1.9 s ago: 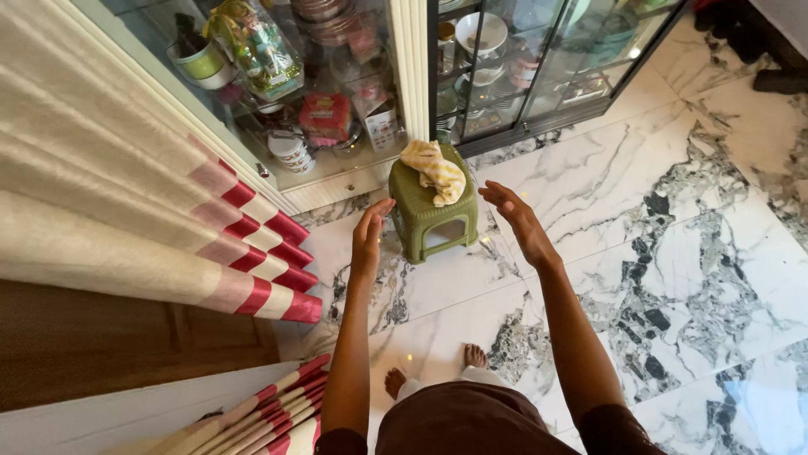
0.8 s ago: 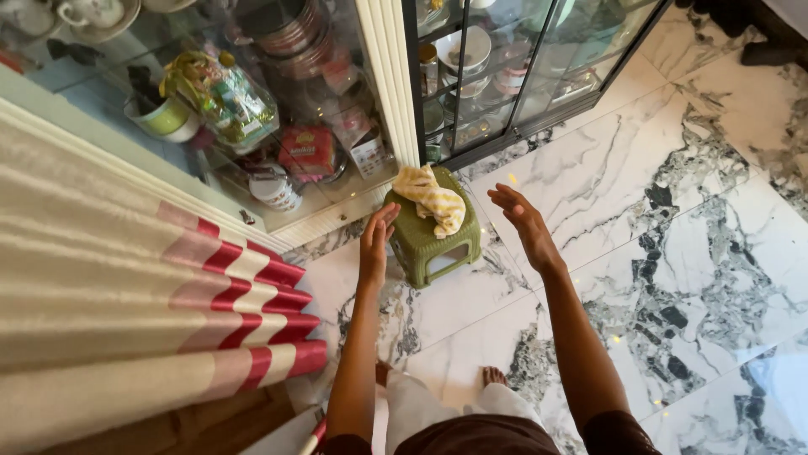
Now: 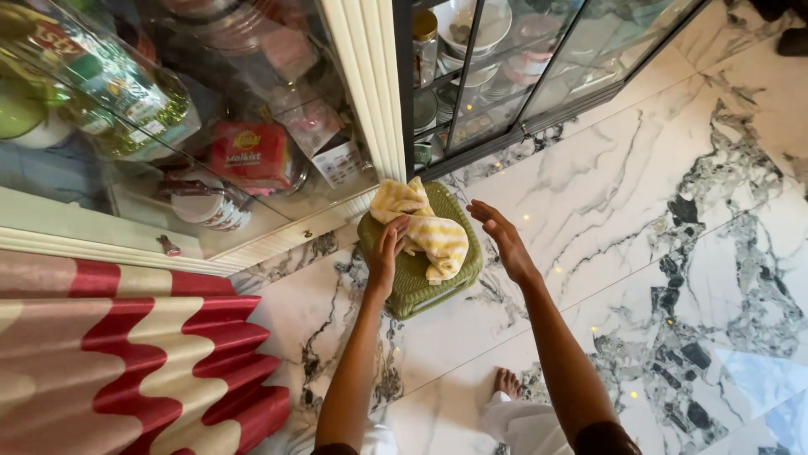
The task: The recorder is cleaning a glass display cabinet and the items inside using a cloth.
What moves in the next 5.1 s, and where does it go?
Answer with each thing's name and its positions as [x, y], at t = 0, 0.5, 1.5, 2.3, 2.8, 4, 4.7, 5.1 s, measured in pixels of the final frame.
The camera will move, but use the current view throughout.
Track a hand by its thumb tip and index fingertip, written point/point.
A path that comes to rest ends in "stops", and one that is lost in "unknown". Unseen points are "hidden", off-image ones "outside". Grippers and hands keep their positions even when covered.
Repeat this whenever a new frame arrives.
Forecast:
yellow and white striped cloth: [425, 230] [424, 220] [407, 259] [166, 294] [166, 189] [24, 93] outside [93, 141]
left hand: [390, 229]/[405, 217] [413, 235]/[420, 225] [402, 267]/[402, 248] [120, 311]/[152, 276] [61, 237]/[76, 217] outside outside outside
right hand: [488, 220]/[473, 201] [459, 227]/[447, 222] [427, 279]/[425, 236] [213, 320]/[187, 302] [277, 128]/[296, 123] [156, 11]/[165, 0] [100, 38]/[98, 22] [205, 79]/[211, 70]

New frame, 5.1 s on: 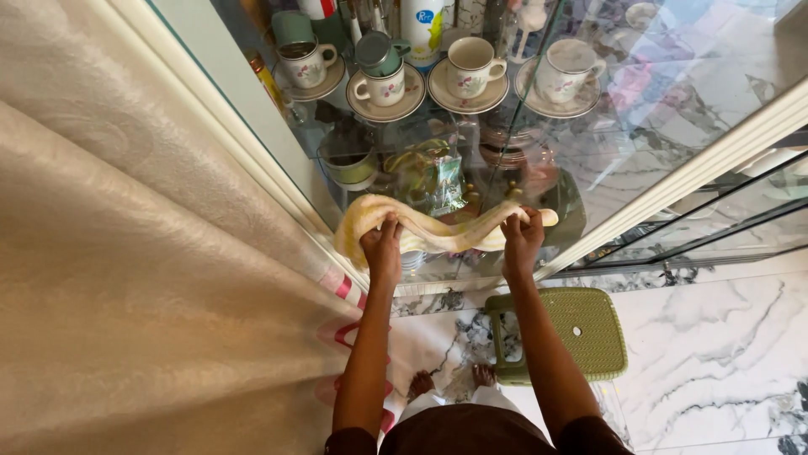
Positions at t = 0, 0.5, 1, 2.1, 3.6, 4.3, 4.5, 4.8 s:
yellow and white striped cloth: [444, 234] [483, 213] [507, 209] [579, 204] [700, 338] outside outside outside
left hand: [390, 215]/[387, 208] [461, 185]/[456, 172] [480, 185]/[475, 177] [559, 189]/[555, 179] [610, 276]/[606, 267] [739, 282]/[721, 259] [735, 242]/[715, 224] [722, 165]/[704, 157]
right hand: [513, 214]/[517, 209] [568, 178]/[574, 172] [581, 183]/[582, 181] [652, 160]/[655, 154] outside outside outside outside

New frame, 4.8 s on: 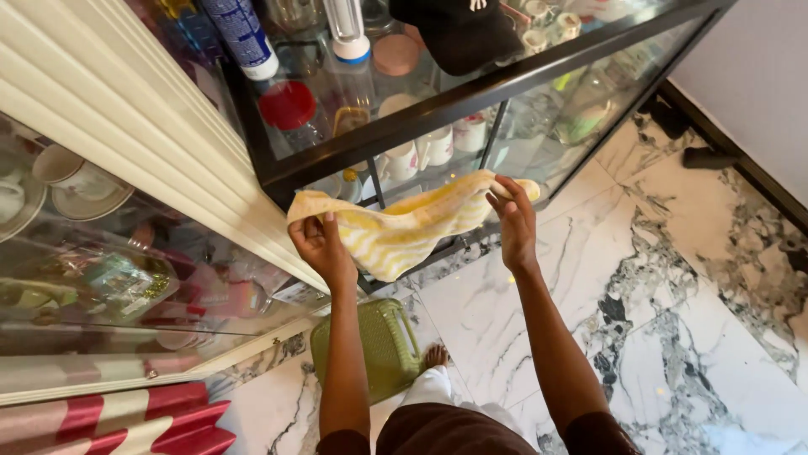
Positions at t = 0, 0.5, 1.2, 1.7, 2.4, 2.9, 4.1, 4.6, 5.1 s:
yellow and white striped cloth: [410, 227] [354, 153] [407, 152] [402, 135] [359, 146] [410, 130] [502, 106] [545, 84] [635, 47]
left hand: [327, 214]/[311, 210] [288, 153]/[276, 132] [358, 132]/[347, 113] [320, 137]/[303, 122] [309, 128]/[279, 107] [369, 121]/[344, 95] [438, 90]/[419, 76] [466, 77]/[461, 57] [556, 43]/[548, 31]
right hand: [514, 203]/[499, 176] [405, 133]/[393, 96] [420, 106]/[412, 81] [426, 94]/[420, 62] [368, 117]/[363, 89] [425, 96]/[429, 67] [536, 59]/[530, 37] [586, 33]/[584, 17] outside

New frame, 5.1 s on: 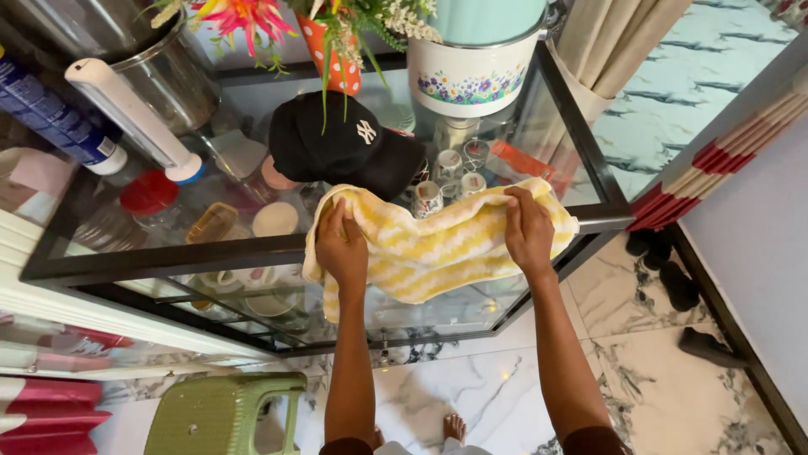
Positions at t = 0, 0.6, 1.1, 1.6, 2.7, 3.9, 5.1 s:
yellow and white striped cloth: [432, 245] [480, 240] [494, 242] [562, 230] [597, 204] [613, 155] [631, 149]
left hand: [347, 213]/[343, 199] [413, 214]/[403, 195] [415, 212]/[402, 194] [477, 210]/[461, 194] [533, 192]/[509, 184] [585, 167]/[558, 164] [636, 159]/[609, 163]
right hand: [512, 198]/[507, 193] [523, 195]/[516, 186] [551, 185]/[546, 177] [608, 174]/[602, 167] [613, 127]/[604, 121] [602, 81]/[596, 70] [601, 95]/[601, 78]

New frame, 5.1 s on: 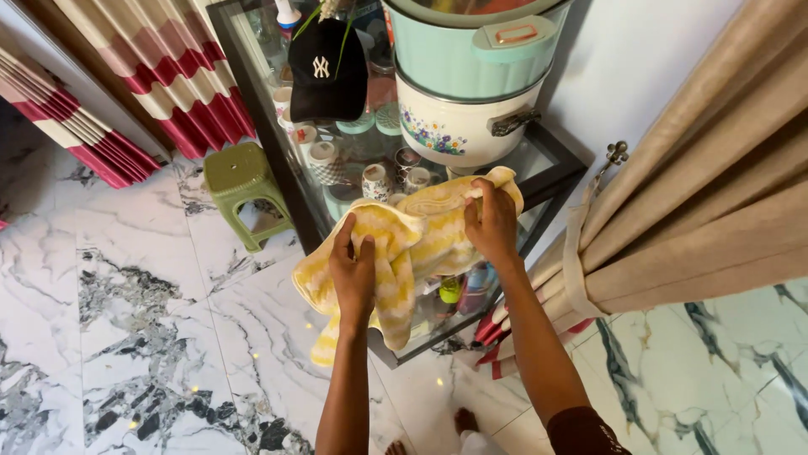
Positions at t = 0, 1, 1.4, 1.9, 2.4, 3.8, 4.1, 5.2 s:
yellow and white striped cloth: [404, 246] [458, 223] [390, 256] [347, 285] [354, 307] [381, 332] [398, 338] [420, 339]
left hand: [370, 239]/[353, 215] [413, 214]/[392, 188] [339, 252]/[327, 220] [282, 309]/[275, 279] [296, 313]/[293, 293] [323, 334]/[298, 325] [331, 341]/[311, 337] [342, 347]/[338, 351]
right hand: [469, 201]/[474, 183] [523, 175]/[524, 159] [448, 209]/[454, 193] [408, 256]/[432, 238] [392, 283]/[414, 267] [437, 283]/[467, 263] [452, 293]/[487, 275] [473, 295]/[507, 274]

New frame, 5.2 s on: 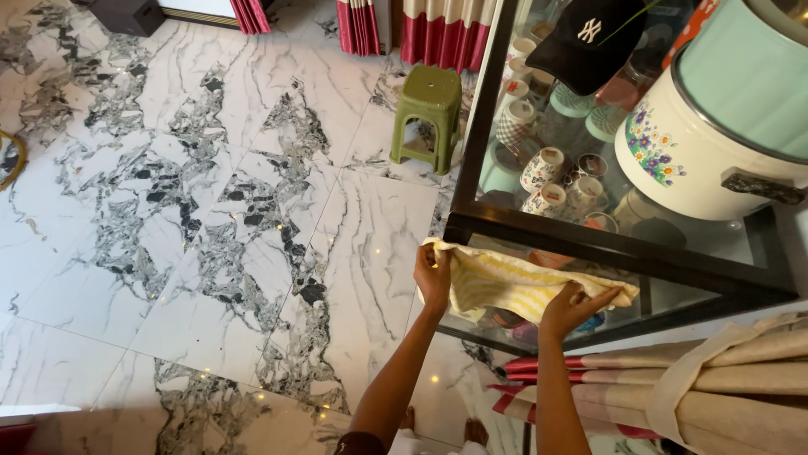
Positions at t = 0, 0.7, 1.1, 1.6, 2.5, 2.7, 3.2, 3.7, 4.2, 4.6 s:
yellow and white striped cloth: [508, 284] [574, 304] [584, 303] [583, 297] [554, 302] [562, 305] [556, 311] [560, 322] stops
left hand: [445, 247]/[439, 249] [505, 266]/[494, 268] [517, 273]/[497, 272] [521, 262]/[507, 264] [520, 271]/[494, 259] [520, 263]/[503, 256] [515, 272]/[503, 270] [514, 277]/[507, 278] stops
right hand: [578, 282]/[624, 285] [661, 293]/[715, 296] [654, 293]/[705, 290] [672, 291]/[700, 295] [609, 297]/[656, 295] [632, 298]/[669, 296] [628, 302]/[656, 304] [636, 312]/[666, 311] stops

